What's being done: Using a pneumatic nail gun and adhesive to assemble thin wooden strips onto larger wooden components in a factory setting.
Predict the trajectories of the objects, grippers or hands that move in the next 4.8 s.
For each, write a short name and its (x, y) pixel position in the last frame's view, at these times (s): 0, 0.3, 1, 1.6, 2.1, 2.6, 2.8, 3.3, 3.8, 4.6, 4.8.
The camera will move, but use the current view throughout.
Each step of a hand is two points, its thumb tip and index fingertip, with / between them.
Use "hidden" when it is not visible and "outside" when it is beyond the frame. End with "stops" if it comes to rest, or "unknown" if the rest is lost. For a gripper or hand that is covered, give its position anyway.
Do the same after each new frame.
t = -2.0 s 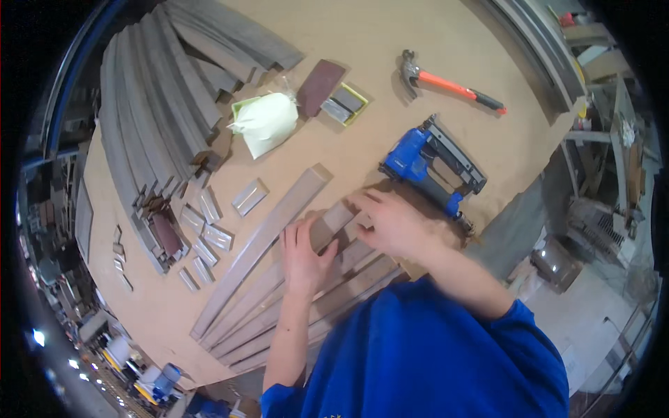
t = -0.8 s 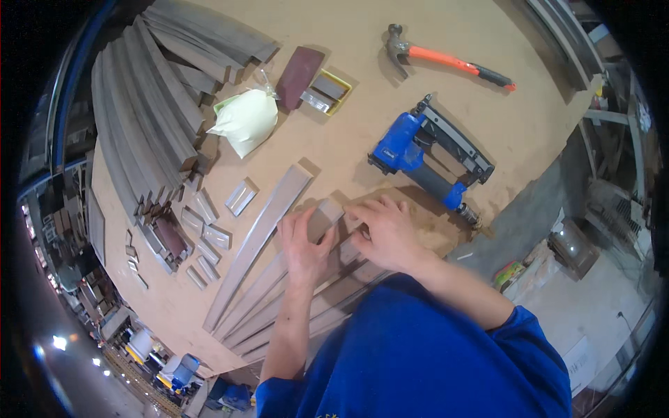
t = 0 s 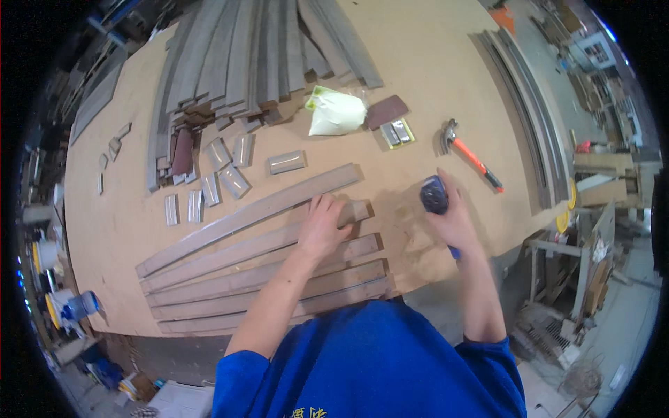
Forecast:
blue pneumatic nail gun: (437, 204) (411, 218) (397, 214) (399, 223) (397, 224) (392, 224) (376, 225) (366, 221) (367, 223) (371, 229) (390, 220)
right hand: (432, 213)/(441, 169) (399, 225)/(392, 191) (382, 222)/(376, 193) (385, 234)/(379, 203) (383, 235)/(377, 203) (379, 235)/(374, 200) (364, 238)/(358, 204) (359, 235)/(349, 201) (359, 235)/(351, 200) (363, 240)/(356, 207) (376, 228)/(377, 192)

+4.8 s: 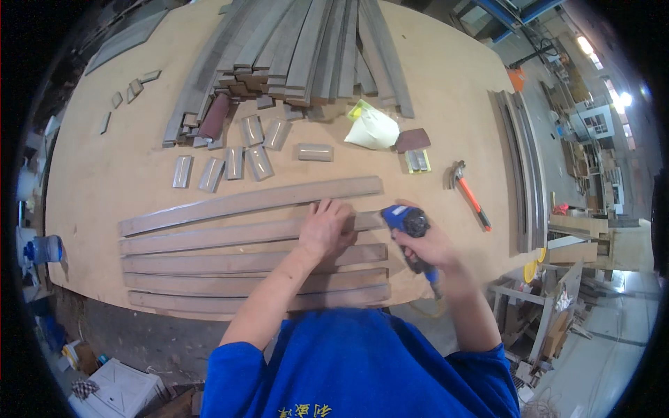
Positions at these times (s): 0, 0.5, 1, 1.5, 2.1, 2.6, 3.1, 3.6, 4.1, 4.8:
blue pneumatic nail gun: (409, 231) (445, 219) (445, 219) (445, 219) (450, 220) (397, 228) (394, 227) (407, 237) (434, 220) (442, 226)
long wooden strip: (251, 232) (255, 237) (261, 249) (257, 239) (256, 236) (254, 237) (253, 236) (253, 236) (257, 235) (258, 249)
left hand: (347, 236)/(348, 213) (332, 240)/(334, 217) (325, 250)/(335, 237) (342, 231)/(334, 220) (354, 237)/(352, 214) (353, 239)/(351, 217) (355, 240)/(351, 216) (354, 239)/(353, 216) (355, 238)/(353, 216) (343, 247)/(339, 233)
right hand: (393, 236)/(395, 206) (399, 241)/(407, 213) (374, 251)/(375, 227) (401, 229)/(408, 215) (440, 226)/(449, 191) (384, 240)/(378, 211) (384, 238)/(375, 210) (394, 246)/(390, 215) (423, 227)/(440, 202) (389, 244)/(391, 226)

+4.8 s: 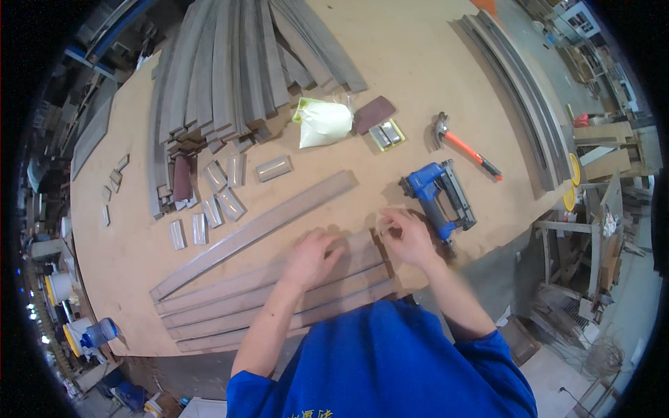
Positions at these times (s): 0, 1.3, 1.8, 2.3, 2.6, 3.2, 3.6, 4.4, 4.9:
blue pneumatic nail gun: (439, 196) (439, 196) (439, 196) (436, 189) (429, 190) (393, 211) (394, 205) (395, 220) (395, 222)
long wooden strip: (251, 232) (243, 263) (241, 267) (250, 260) (256, 250) stops
left hand: (339, 252)/(333, 238) (335, 238)/(331, 214) (328, 239)/(329, 214) (336, 233)/(332, 211) (343, 228)/(338, 206) (348, 226)/(343, 205) stops
right hand: (387, 233)/(384, 213) (367, 231)/(364, 212) (363, 235)/(362, 219) (418, 213)/(425, 187) (428, 202)/(436, 163) (376, 218)/(373, 194) (378, 213)/(378, 199) (381, 228)/(374, 203) (379, 229)/(374, 203)

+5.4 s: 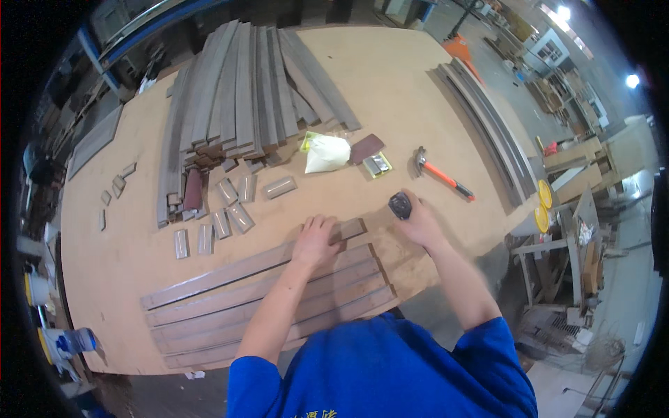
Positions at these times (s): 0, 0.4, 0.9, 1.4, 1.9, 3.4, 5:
blue pneumatic nail gun: (402, 208) (414, 217) (414, 217) (414, 217) (414, 217) (367, 218) (366, 227)
long wooden strip: (251, 265) (250, 278) (250, 291) (252, 291) (263, 278) (239, 267) (239, 267)
left hand: (341, 245)/(337, 222) (338, 272)/(333, 246) (335, 299)/(337, 263) (338, 300)/(341, 263) (349, 273)/(345, 241) (336, 241)/(331, 221) (334, 240)/(331, 221)
right hand: (395, 219)/(405, 189) (369, 272)/(362, 237) (364, 292)/(358, 255) (368, 295)/(362, 256) (390, 261)/(387, 226) (353, 227)/(346, 209) (353, 236)/(347, 218)

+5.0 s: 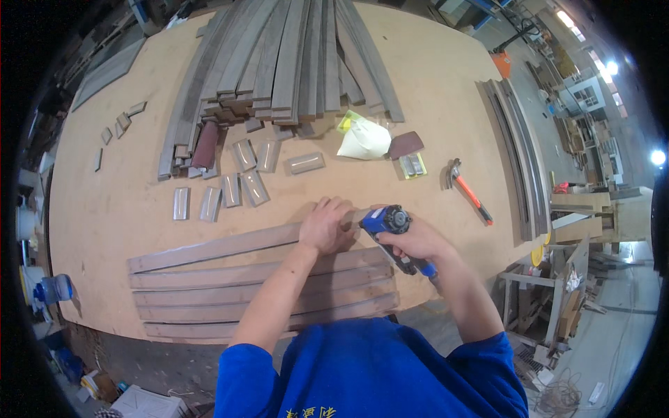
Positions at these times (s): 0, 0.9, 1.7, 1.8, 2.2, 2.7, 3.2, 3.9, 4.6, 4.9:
blue pneumatic nail gun: (391, 230) (441, 225) stops
long wooden strip: (246, 242) (266, 264) (272, 255) (266, 248) (261, 243) (259, 245) (249, 233) stops
long wooden strip: (253, 274) (253, 274) (253, 274) (253, 274) (253, 274) (254, 269) (253, 251) stops
long wooden strip: (244, 312) (244, 312) (244, 312) (244, 312) (244, 312) (244, 312) (258, 315) (262, 305) (259, 288) (259, 288)
long wooden strip: (235, 330) (235, 330) (235, 330) (235, 330) (235, 330) (235, 330) (259, 337) (266, 332) (264, 315) (263, 311)
left hand: (351, 232)/(354, 212) (334, 261)/(341, 250) (300, 273)/(291, 242) (272, 263)/(259, 236) (268, 244)/(254, 241) (274, 255)/(260, 239) (272, 309)/(243, 292) (272, 301)/(245, 285) (189, 316)/(164, 309) (156, 301)/(134, 295)
right hand: (379, 239)/(374, 215) (397, 265)/(395, 227) (405, 254)/(402, 223) (400, 238)/(395, 211) (389, 230)/(388, 219) (390, 238)/(393, 217) (390, 269)/(394, 246) (386, 290)/(392, 266) (380, 288)/(391, 271) (381, 286)/(393, 270)

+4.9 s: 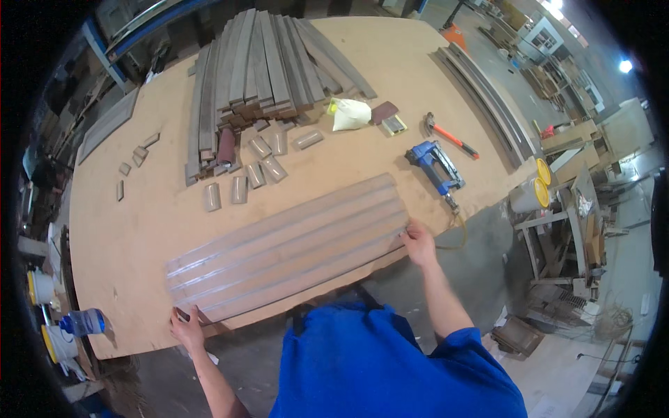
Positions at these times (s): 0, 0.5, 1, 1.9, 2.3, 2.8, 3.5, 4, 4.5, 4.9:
long wooden strip: (290, 250) (290, 250) (290, 250) (290, 250) (290, 250) (290, 250) (293, 251) (307, 282) stops
long wooden strip: (295, 266) (295, 266) (295, 266) (306, 282) (299, 287) (300, 284) (307, 281) hidden hidden hidden
long wooden strip: (300, 282) (296, 276) (302, 281) (307, 295) (307, 295) (307, 295) (307, 295) hidden hidden hidden
left hand: (193, 308)/(171, 308) (185, 318)/(172, 319) (185, 328)/(182, 327) (185, 330)/(188, 334) (192, 344)/(179, 331) (199, 340)/(185, 322) (154, 305)/(161, 305) (178, 336)/(177, 334) (192, 347)/(177, 328) (192, 341)/(171, 317)
right hand: (400, 235)/(406, 220) (398, 224)/(404, 216) (413, 230)/(416, 225) (413, 233)/(414, 226) (411, 240)/(411, 219) (426, 236)/(418, 215) (420, 193)/(423, 195) (423, 230)/(426, 220) (419, 240)/(416, 219) (421, 235)/(417, 212)

